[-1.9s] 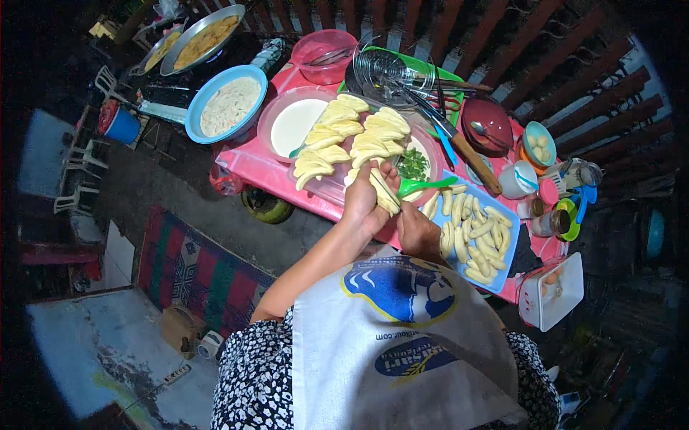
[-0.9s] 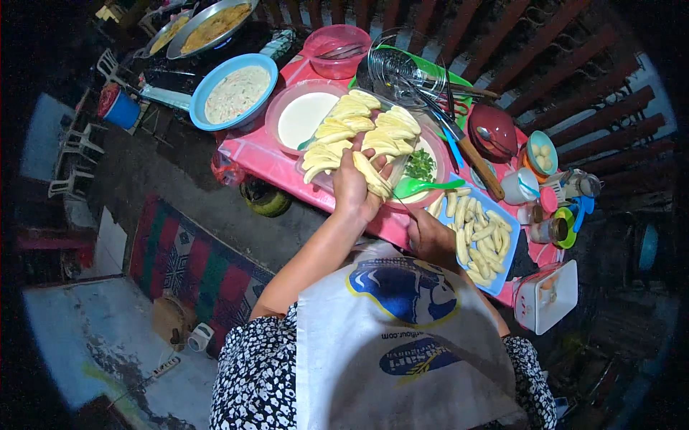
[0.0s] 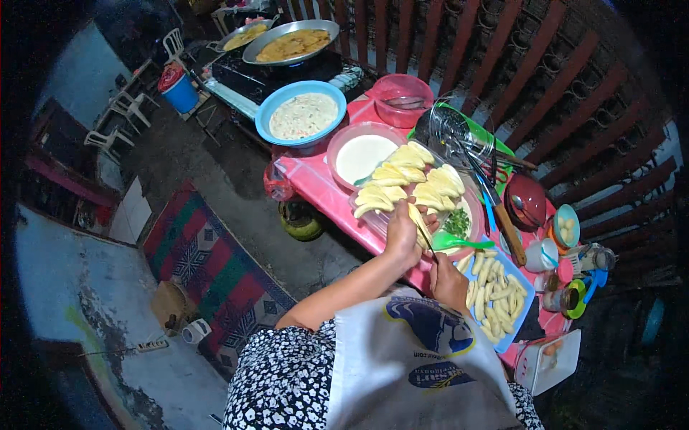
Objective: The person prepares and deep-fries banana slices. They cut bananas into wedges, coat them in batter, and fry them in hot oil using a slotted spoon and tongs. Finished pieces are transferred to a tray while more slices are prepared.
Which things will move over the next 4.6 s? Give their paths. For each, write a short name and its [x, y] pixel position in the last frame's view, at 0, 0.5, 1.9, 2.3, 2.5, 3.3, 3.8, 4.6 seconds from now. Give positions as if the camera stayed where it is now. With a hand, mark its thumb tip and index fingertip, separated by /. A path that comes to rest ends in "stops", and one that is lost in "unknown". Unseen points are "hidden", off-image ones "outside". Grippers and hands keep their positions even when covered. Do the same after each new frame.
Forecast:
kitchen knife: [430, 247] [423, 242] [428, 248] [425, 249] [424, 244] [424, 246] [428, 248] [461, 262]
left hand: [403, 199]/[416, 199] [402, 199]/[414, 199] [395, 190]/[407, 187] [395, 197]/[408, 197] [397, 199]/[409, 200] [401, 202]/[411, 204] [403, 203]/[415, 204] [429, 225]/[434, 223]
right hand: [432, 265]/[436, 252] [427, 258]/[430, 251] [435, 269]/[436, 258] [431, 268]/[433, 255] [430, 266]/[432, 251] [426, 257]/[431, 255] [427, 256]/[432, 248] [474, 275]/[474, 254]

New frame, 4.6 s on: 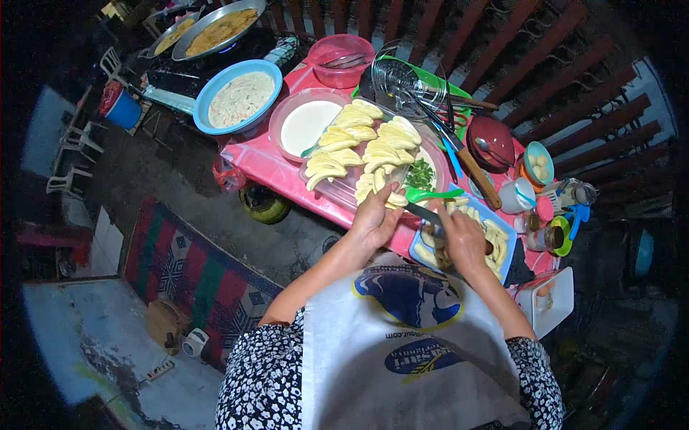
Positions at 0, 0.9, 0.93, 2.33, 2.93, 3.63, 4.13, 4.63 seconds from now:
peeled banana cut into a fan: [384, 193] [388, 207] [387, 206] [367, 190] [367, 183] stops
kitchen knife: [431, 217] [422, 203] [422, 203] [403, 187] [409, 187] [446, 225] [465, 246] [465, 246]
black tongs: [449, 107] [449, 107] [449, 107] [449, 107] [449, 107] [449, 107] [460, 109] [541, 221]
left hand: [389, 184]/[395, 180] [380, 203]/[373, 184] [379, 203]/[372, 185] [359, 197]/[345, 178] [364, 225]/[367, 203] [408, 207]/[414, 194] [464, 182]/[472, 183] [480, 169]/[465, 173]
right hand: [448, 229]/[444, 207] [404, 208]/[402, 206] [404, 208]/[402, 206] [378, 190]/[384, 192] [390, 192]/[402, 189] [462, 160]/[466, 152] [464, 123]/[470, 116] [549, 235]/[554, 230]

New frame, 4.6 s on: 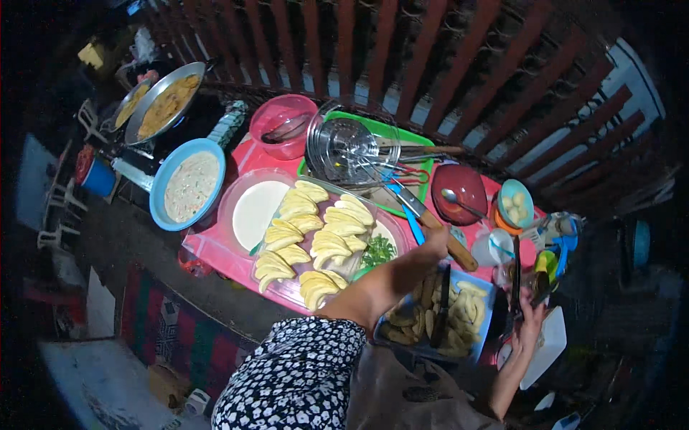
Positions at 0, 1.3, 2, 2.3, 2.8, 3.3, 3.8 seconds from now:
wire strainer with wooden handle: [393, 186] [102, 188] [86, 182] [95, 174] [111, 169] [115, 160] [111, 157]
black tongs: [517, 282] [186, 127] [181, 118] [177, 114] [160, 110] [143, 116] [164, 113]
golden fritter: hidden hidden hidden [163, 123] [143, 109] [91, 154] [90, 146]
left hand: [449, 222]/[433, 226] [88, 248]/[90, 229] [75, 218]/[77, 210] [78, 217]/[82, 206] [91, 214]/[93, 204] [92, 198]/[95, 193] [87, 196]/[92, 190]
right hand: [525, 297]/[532, 286] [177, 105]/[187, 128] [182, 114]/[186, 108] [178, 115]/[187, 103] [148, 125]/[166, 118] [138, 136]/[139, 112] [162, 124]/[166, 106]

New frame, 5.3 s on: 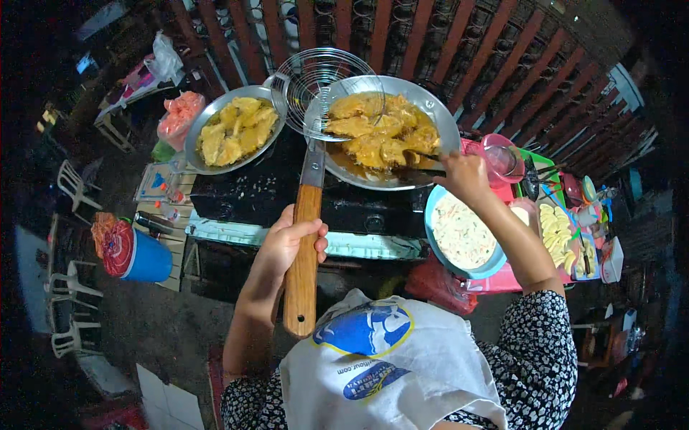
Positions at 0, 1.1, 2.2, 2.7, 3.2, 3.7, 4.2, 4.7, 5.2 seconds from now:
wire strainer with wooden handle: [314, 170] [319, 176] [328, 175] [307, 166] [302, 175] [318, 177] stops
black tongs: [426, 163] [436, 140] [405, 119] [415, 132] [433, 121] [399, 100] [436, 145] [452, 122] [424, 112]
golden fritter: [351, 127] [355, 137] [367, 140] [352, 125] [347, 136] [358, 142] stops
golden fritter: [351, 107] [349, 120] hidden [348, 109] [342, 121] [357, 125] [357, 125] [362, 133] [361, 130]
golden fritter: [396, 154] [345, 110] hidden [343, 96] [336, 108] [349, 113] stops
golden fritter: hidden hidden hidden [396, 127] [394, 112] [355, 100] [349, 100] stops
golden fritter: hidden hidden hidden hidden hidden [412, 127] [416, 134] [418, 109] [358, 103]
left hand: [318, 220]/[315, 207] [321, 227]/[318, 218] [325, 232]/[325, 218] [301, 226]/[301, 216] [299, 233]/[298, 224] [318, 232]/[315, 225] [316, 235]/[314, 228] stops
right hand: [435, 180]/[445, 160] [455, 160]/[464, 135] [423, 135]/[428, 110] [429, 148]/[425, 125] [451, 130]/[456, 128] [423, 119]/[431, 102] [442, 158]/[453, 142] [470, 134]/[474, 133] [445, 132]/[451, 110]

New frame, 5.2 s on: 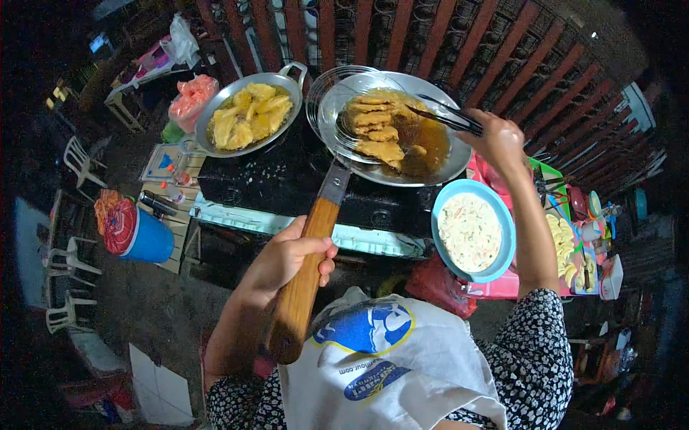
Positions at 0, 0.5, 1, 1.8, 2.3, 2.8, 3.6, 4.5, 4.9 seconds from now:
wire strainer with wooden handle: [335, 183] [331, 165] [324, 179] [334, 185] [319, 153] [323, 156] [330, 176] [327, 175] [332, 186]
black tongs: [444, 115] [439, 166] [475, 142] [400, 109] [434, 151] [429, 143] [468, 109] [445, 127] [465, 121]
golden fritter: [379, 150] [381, 129] [368, 144] [368, 155] [366, 121] [374, 122] [376, 146] [381, 135] [381, 151]
golden fritter: [380, 134] [383, 112] [373, 130] [372, 116] [371, 105] [379, 107] [376, 131] [382, 119] [380, 136]
golden fritter: [372, 119] [374, 97] [364, 116] hidden hidden hidden hidden hidden hidden
golden fritter: [370, 107] [373, 85] [360, 104] hidden hidden hidden hidden hidden hidden
golden fritter: [377, 99] [376, 77] [361, 96] [364, 82] [367, 71] [372, 74] hidden hidden hidden
golden fritter: [405, 155] [408, 153] [436, 131] [346, 107] [341, 73] [347, 77] [349, 103] [349, 88] [351, 108]
golden fritter: hidden hidden hidden hidden [394, 138] [406, 136] [428, 95] [381, 80] [379, 100]
left hand: [329, 242]/[329, 229] [324, 225]/[323, 212] [320, 235]/[319, 225] [335, 243]/[329, 233] [310, 210]/[307, 205] [312, 211]/[307, 204] [320, 229]/[320, 222] [312, 236]/[313, 227] [322, 243]/[321, 234]
right hand: [464, 139]/[471, 116] [444, 180]/[454, 160] [497, 154]/[496, 154] [427, 124]/[424, 97] [444, 167]/[448, 139] [442, 161]/[443, 136] [490, 130]/[494, 126] [452, 143]/[458, 122] [483, 136]/[490, 133]

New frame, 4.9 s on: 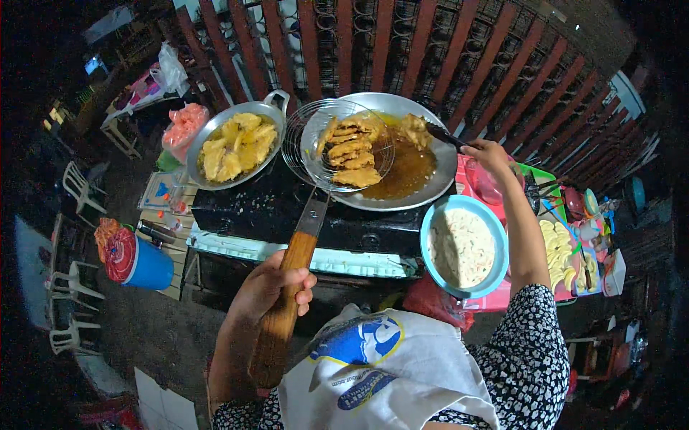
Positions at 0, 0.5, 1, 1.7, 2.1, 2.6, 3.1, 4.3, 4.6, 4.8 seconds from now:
wire strainer with wooden handle: [312, 215] [322, 212] [296, 200] [292, 214] [313, 209] [323, 208] [302, 174] [302, 184] [307, 189] [315, 180]
black tongs: [447, 137] [413, 127] [433, 145] [420, 129] [452, 120] [371, 138] [427, 153] [431, 144] [437, 125] [400, 117]
golden fritter: [356, 177] [365, 176] [354, 151] [350, 168] [360, 176] [364, 182] [358, 147] [343, 158] [346, 164] [349, 160]
golden fritter: [355, 162] [366, 161] [354, 136] [351, 152] [359, 162] [358, 149] [357, 132] [340, 146] [342, 153] hidden
golden fritter: [326, 137] [335, 137] [322, 106] [322, 122] [332, 134] [327, 122] [322, 105] [309, 127] [310, 134] [316, 131]
golden fritter: [353, 126] [352, 109] [350, 92] [350, 111] hidden hidden hidden hidden hidden hidden
golden fritter: [415, 131] [367, 114] [357, 84] [354, 101] [363, 116] hidden hidden hidden hidden hidden
golden fritter: hidden hidden hidden [383, 121] [411, 104] [344, 131] [363, 86] [343, 106] [340, 112] hidden
golden fritter: hidden hidden hidden hidden hidden hidden hidden [395, 133] [394, 110] [346, 111]
left hand: [305, 271]/[305, 261] [317, 268]/[317, 260] [277, 267]/[279, 251] [279, 273]/[279, 254] [302, 263]/[301, 256] [322, 256]/[318, 252] [283, 220]/[287, 215] [291, 222]/[295, 220] [301, 219]/[307, 215] [309, 212]/[314, 209]
right hand: [466, 149]/[472, 145] [430, 146]/[437, 126] [444, 160]/[448, 137] [438, 142]/[445, 132] [470, 137]/[471, 132] [396, 149]/[387, 125] [448, 169]/[452, 144] [449, 154]/[450, 156] [453, 141]/[460, 131] [429, 138]/[422, 114]

